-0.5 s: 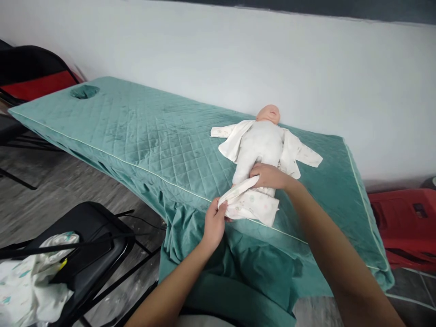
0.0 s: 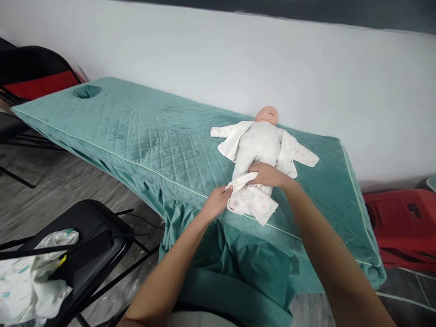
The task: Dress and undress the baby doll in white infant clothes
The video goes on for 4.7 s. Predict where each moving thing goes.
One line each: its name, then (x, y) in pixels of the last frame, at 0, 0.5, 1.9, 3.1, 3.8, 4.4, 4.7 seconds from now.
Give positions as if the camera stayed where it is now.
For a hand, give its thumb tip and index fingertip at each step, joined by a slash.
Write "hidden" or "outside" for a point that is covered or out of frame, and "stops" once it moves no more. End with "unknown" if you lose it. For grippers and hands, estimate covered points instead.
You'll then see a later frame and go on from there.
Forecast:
white patterned baby pants: (251, 198) (243, 186) (244, 173) (249, 174) stops
left hand: (235, 185)/(232, 198) (235, 159)/(232, 169) (239, 142)/(236, 153) (225, 140)/(222, 138) (216, 137)/(213, 138) (228, 149)/(229, 150) (229, 157)/(231, 159)
right hand: (245, 183)/(247, 178) (245, 175)/(245, 173) (242, 170)/(243, 158) (290, 151)/(295, 152) (303, 154)/(305, 156) (281, 159)/(279, 165) (272, 165)/(272, 175)

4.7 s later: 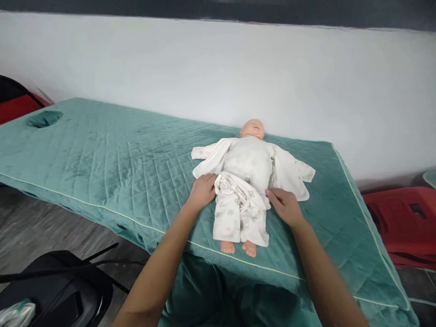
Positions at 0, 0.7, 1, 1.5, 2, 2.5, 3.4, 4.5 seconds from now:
left hand: (217, 184)/(220, 185) (221, 191)/(227, 183) (221, 191)/(228, 185) (222, 170)/(225, 171) (225, 191)/(225, 190) (227, 185)/(228, 186) (229, 176)/(226, 176) (230, 168)/(227, 170)
right hand: (267, 192)/(269, 203) (270, 204)/(266, 197) (269, 203)/(266, 201) (259, 202)/(260, 198) (257, 203)/(261, 199) (264, 191)/(268, 196) (265, 173)/(268, 177) (263, 159)/(265, 163)

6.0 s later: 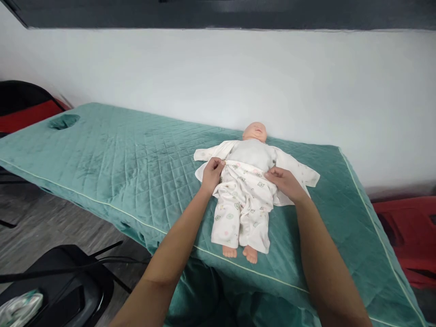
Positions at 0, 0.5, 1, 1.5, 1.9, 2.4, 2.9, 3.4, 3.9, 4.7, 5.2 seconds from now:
left hand: (225, 163)/(223, 165) (228, 177)/(228, 173) (225, 175)/(227, 173) (226, 176)/(230, 172) (229, 176)/(232, 172) (225, 177)/(229, 170) (229, 178)/(232, 171) (229, 178)/(234, 171) (229, 178)/(235, 170) (227, 175)/(233, 172) (225, 176)/(232, 174)
right hand: (264, 174)/(271, 181) (268, 188)/(270, 185) (270, 181)/(272, 175) (266, 182)/(270, 173) (269, 176)/(273, 171) (270, 179)/(273, 170) (268, 180)/(271, 170) (265, 182)/(271, 173) (265, 181)/(271, 171) (269, 177)/(270, 174) (267, 179)/(270, 175)

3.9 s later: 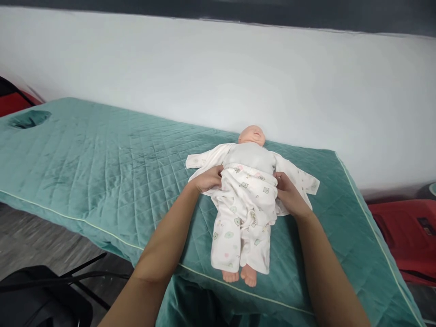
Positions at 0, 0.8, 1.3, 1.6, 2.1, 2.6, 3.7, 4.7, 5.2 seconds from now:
left hand: (228, 188)/(233, 177) (225, 184)/(231, 180) (223, 185)/(230, 182) (224, 184)/(230, 182) (226, 183)/(231, 181) (224, 184)/(230, 182) (225, 183)/(230, 182) (224, 181)/(227, 174) (228, 171)/(231, 169)
right hand: (266, 191)/(273, 180) (270, 186)/(271, 182) (268, 189)/(271, 183) (267, 188)/(270, 182) (270, 186)/(268, 186) (270, 188)/(269, 186) (270, 188)/(268, 185) (270, 186)/(268, 186) (270, 181)/(271, 181)

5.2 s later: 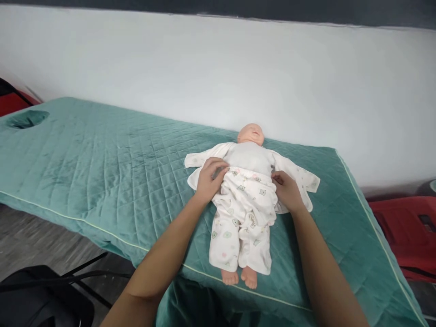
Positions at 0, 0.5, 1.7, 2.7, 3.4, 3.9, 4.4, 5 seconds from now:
white patterned baby pants: (243, 216) (242, 218) (242, 220) (241, 215) (242, 207) stops
left hand: (227, 169)/(230, 167) (235, 174)/(234, 172) (234, 183)/(230, 177) (236, 164)/(226, 167) (233, 157)/(229, 160) (229, 160)/(225, 165) (223, 178)/(227, 171) (223, 180)/(227, 180)
right hand: (269, 179)/(270, 179) (264, 182)/(268, 180) (263, 190)/(273, 189) (264, 175)/(269, 184) (266, 168)/(266, 169) (270, 167)/(272, 165) (269, 172)/(266, 171) (268, 178)/(271, 187)

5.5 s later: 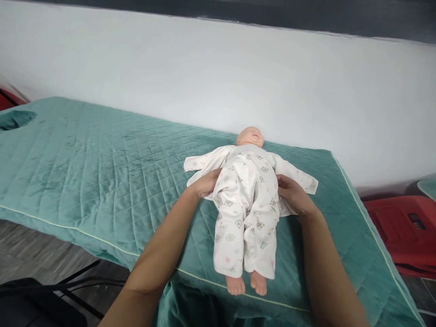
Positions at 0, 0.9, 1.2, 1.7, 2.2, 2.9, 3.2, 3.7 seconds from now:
left hand: (235, 182)/(237, 177) (234, 182)/(236, 175) (234, 178)/(236, 176) (225, 175)/(227, 176) (227, 179)/(229, 175) (232, 179)/(235, 175) (234, 178)/(236, 174) (234, 175)/(238, 170)
right hand: (269, 189)/(270, 184) (268, 191)/(269, 189) (270, 190)/(272, 188) (267, 181)/(265, 177) (267, 184)/(259, 178) (266, 181)/(262, 180) (267, 179)/(261, 174) (269, 180)/(263, 176)

